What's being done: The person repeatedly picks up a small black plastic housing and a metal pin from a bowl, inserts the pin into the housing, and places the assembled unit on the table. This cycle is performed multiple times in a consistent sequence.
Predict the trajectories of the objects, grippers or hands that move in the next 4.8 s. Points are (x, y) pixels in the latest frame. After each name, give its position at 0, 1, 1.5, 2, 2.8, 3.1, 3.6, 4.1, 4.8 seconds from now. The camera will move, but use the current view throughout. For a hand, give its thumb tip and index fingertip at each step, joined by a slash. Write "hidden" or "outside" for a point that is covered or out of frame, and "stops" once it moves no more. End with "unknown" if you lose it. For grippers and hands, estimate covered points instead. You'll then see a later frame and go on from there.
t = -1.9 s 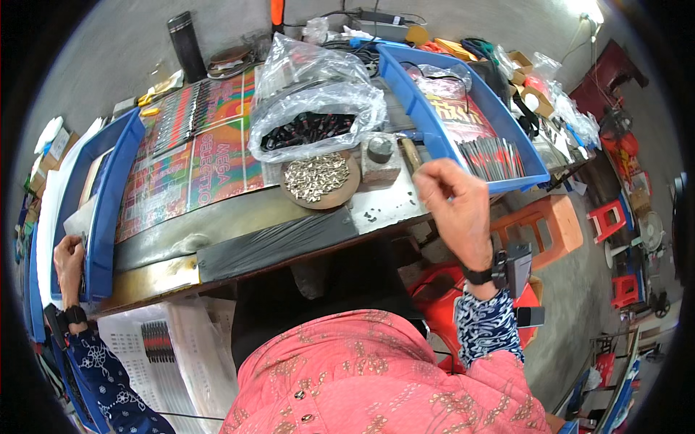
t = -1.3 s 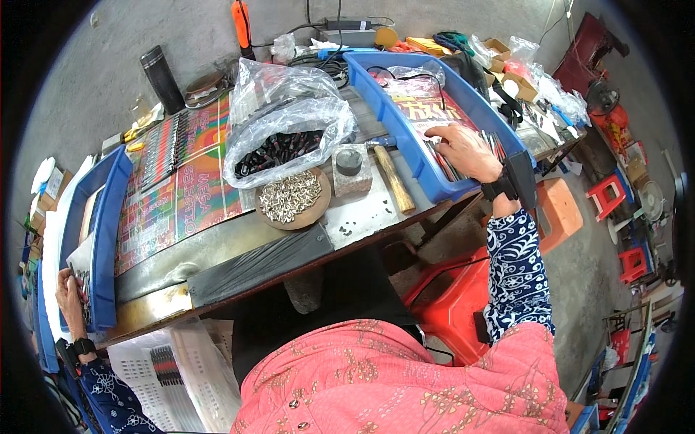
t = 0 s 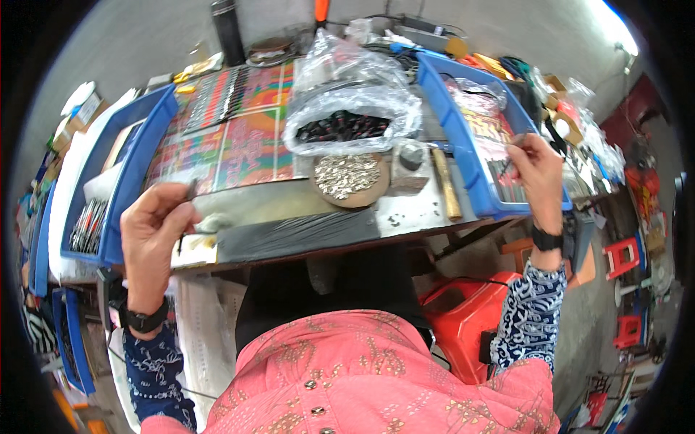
grey and red metal compass leg with screw: (186, 214) (292, 277) (298, 278) (300, 280) (287, 225) (274, 189) (277, 162) (286, 234) (282, 225)
grey and red pointed metal compass leg: (508, 165) (314, 272) (310, 275) (311, 278) (297, 225) (284, 188) (286, 162) (293, 233) (288, 227)
left hand: (188, 205)/(189, 192) (292, 269)/(295, 264) (298, 272)/(302, 267) (300, 273)/(301, 271) (285, 207)/(290, 205) (272, 167)/(278, 166) (277, 136)/(280, 138) (296, 210)/(296, 206) (301, 221)/(296, 208)
right hand: (509, 144)/(510, 148) (304, 289)/(298, 240) (299, 290)/(295, 244) (302, 293)/(294, 248) (283, 235)/(278, 187) (266, 193)/(266, 157) (267, 165)/(267, 132) (300, 185)/(292, 169) (300, 205)/(302, 195)

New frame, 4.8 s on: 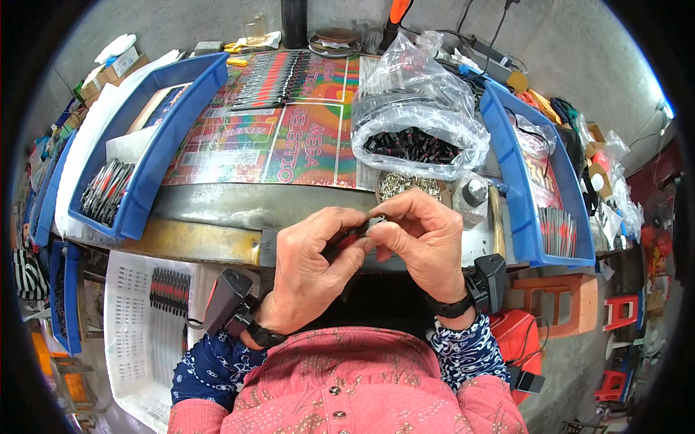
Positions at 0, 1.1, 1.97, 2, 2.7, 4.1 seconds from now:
grey and red metal compass leg with screw: (345, 241) (317, 227) (338, 267) (339, 268) (346, 284) hidden
grey and red pointed metal compass leg: (352, 244) (319, 231) (340, 271) (341, 272) (349, 287) hidden
small black plastic housing: hidden hidden (385, 253) (385, 254) (383, 272) (363, 300)
left hand: (365, 240)/(362, 225) (328, 235)/(325, 216) (346, 274)/(345, 255) (347, 277)/(346, 258) (353, 292)/(355, 275) (348, 311)/(350, 295)
right hand: (372, 225)/(374, 214) (402, 142)/(409, 135) (390, 265)/(385, 240) (390, 267)/(385, 242) (389, 277)/(381, 262) (363, 309)/(361, 290)

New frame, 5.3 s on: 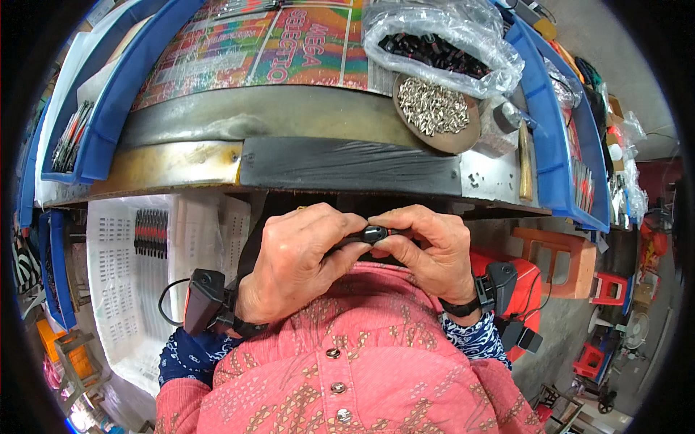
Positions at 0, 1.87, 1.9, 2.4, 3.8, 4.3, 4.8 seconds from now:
small black plastic housing: (375, 233) (378, 204) (378, 205) (380, 214) (373, 203) (375, 199) (383, 195)
small silver metal pin: hidden (424, 177) (418, 184) (389, 207) hidden hidden hidden
left hand: (358, 241)/(362, 223) (360, 223)/(357, 200) (361, 224)/(358, 201) (360, 225)/(367, 203) (354, 213)/(364, 197) (356, 208)/(364, 192) (356, 206)/(364, 187)
right hand: (376, 239)/(372, 220) (432, 176)/(436, 168) (423, 185)/(429, 177) (392, 209)/(401, 199) (386, 211)/(387, 190) (396, 216)/(390, 185) (396, 207)/(398, 171)

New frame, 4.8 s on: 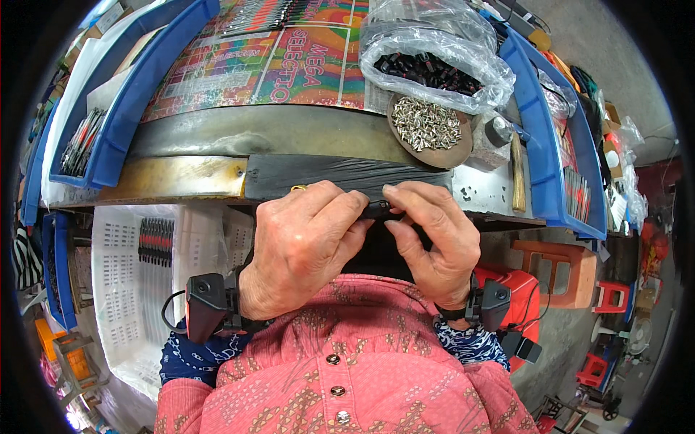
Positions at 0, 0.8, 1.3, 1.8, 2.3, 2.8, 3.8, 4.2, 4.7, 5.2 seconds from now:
small black plastic housing: (377, 208) (378, 213) (372, 196) (367, 195) (367, 201) (366, 206) (367, 207) (369, 208) (373, 214) (371, 214)
small silver metal pin: hidden hidden hidden hidden hidden hidden hidden (425, 181) (379, 206) (378, 208)
left hand: (352, 220)/(359, 202) (360, 223)/(368, 205) (353, 212)/(355, 194) (350, 210)/(350, 191) (349, 217)/(349, 197) (349, 220)/(348, 204) (350, 222)/(347, 208) (351, 226)/(348, 207) (358, 232)/(352, 214) (348, 229)/(353, 208)
right hand: (390, 220)/(391, 187) (386, 204)/(376, 205) (428, 170)/(430, 146) (425, 168)/(426, 152) (433, 164)/(431, 156) (433, 164)/(434, 159) (438, 162)/(443, 159) (425, 179)/(434, 177) (386, 212)/(394, 205) (379, 213)/(392, 209)

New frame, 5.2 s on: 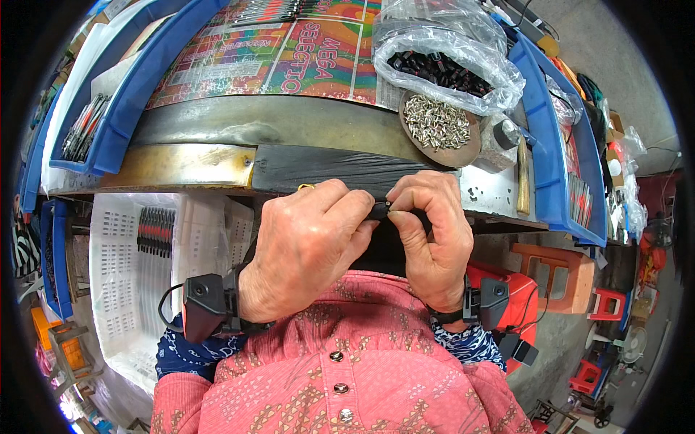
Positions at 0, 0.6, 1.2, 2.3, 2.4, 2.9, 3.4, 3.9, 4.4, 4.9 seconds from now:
grey and red metal compass leg with screw: hidden hidden hidden hidden hidden hidden hidden hidden (271, 113) (251, 32)
grey and red pointed metal compass leg: hidden hidden hidden hidden hidden hidden hidden hidden (272, 118) (251, 35)
small black plastic housing: (379, 209) (384, 205) (377, 216) (379, 221) (381, 218) (378, 218) (377, 219) (373, 219) (303, 105) (270, 30)
left hand: (355, 224)/(362, 203) (357, 220)/(367, 199) (357, 226)/(368, 208) (365, 230)/(372, 215) (367, 226)/(372, 214) (363, 228)/(368, 216) (364, 228)/(370, 214) (362, 227)/(366, 218) (288, 120)/(284, 97) (252, 38)/(257, 25)
right hand: (388, 209)/(401, 205) (381, 206)/(402, 191) (387, 204)/(377, 204) (386, 207)/(385, 213) (390, 205)/(387, 209) (390, 206)/(381, 209) (385, 212)/(382, 209) (388, 209)/(377, 207) (426, 185)/(425, 169) (408, 191)/(413, 180)

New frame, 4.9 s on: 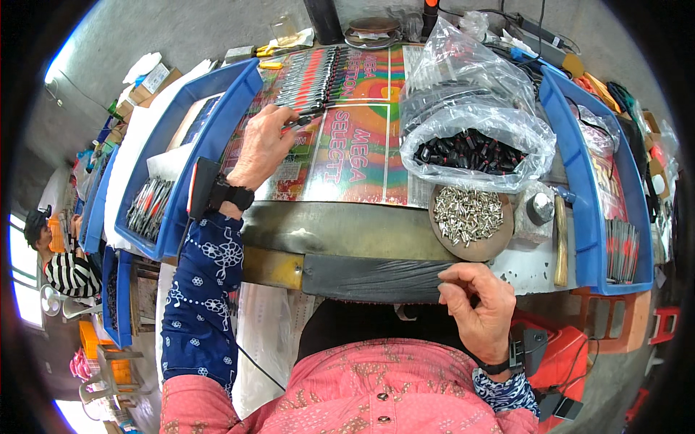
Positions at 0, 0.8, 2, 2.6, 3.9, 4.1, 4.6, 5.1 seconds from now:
small black plastic housing: (305, 119) (319, 114) hidden hidden hidden hidden hidden hidden
grey and red metal compass leg with screw: hidden hidden hidden hidden (189, 173) (214, 190) (269, 237) (369, 320)
grey and red pointed metal compass leg: hidden hidden hidden hidden (596, 231) (602, 232) (626, 251) (463, 311)
left hand: (290, 130)/(292, 116) (302, 117)/(307, 106) (181, 187)/(179, 185) (169, 181)/(160, 185) (190, 175)/(190, 161) (215, 184)/(214, 170) (266, 229)/(266, 216) (372, 306)/(379, 294)
right hand: (439, 286)/(444, 275) (443, 288)/(447, 278) (459, 268)/(459, 265) (496, 280)/(501, 275) (597, 225)/(603, 210) (597, 229)/(601, 226) (631, 235)/(632, 240) (448, 317)/(453, 289)

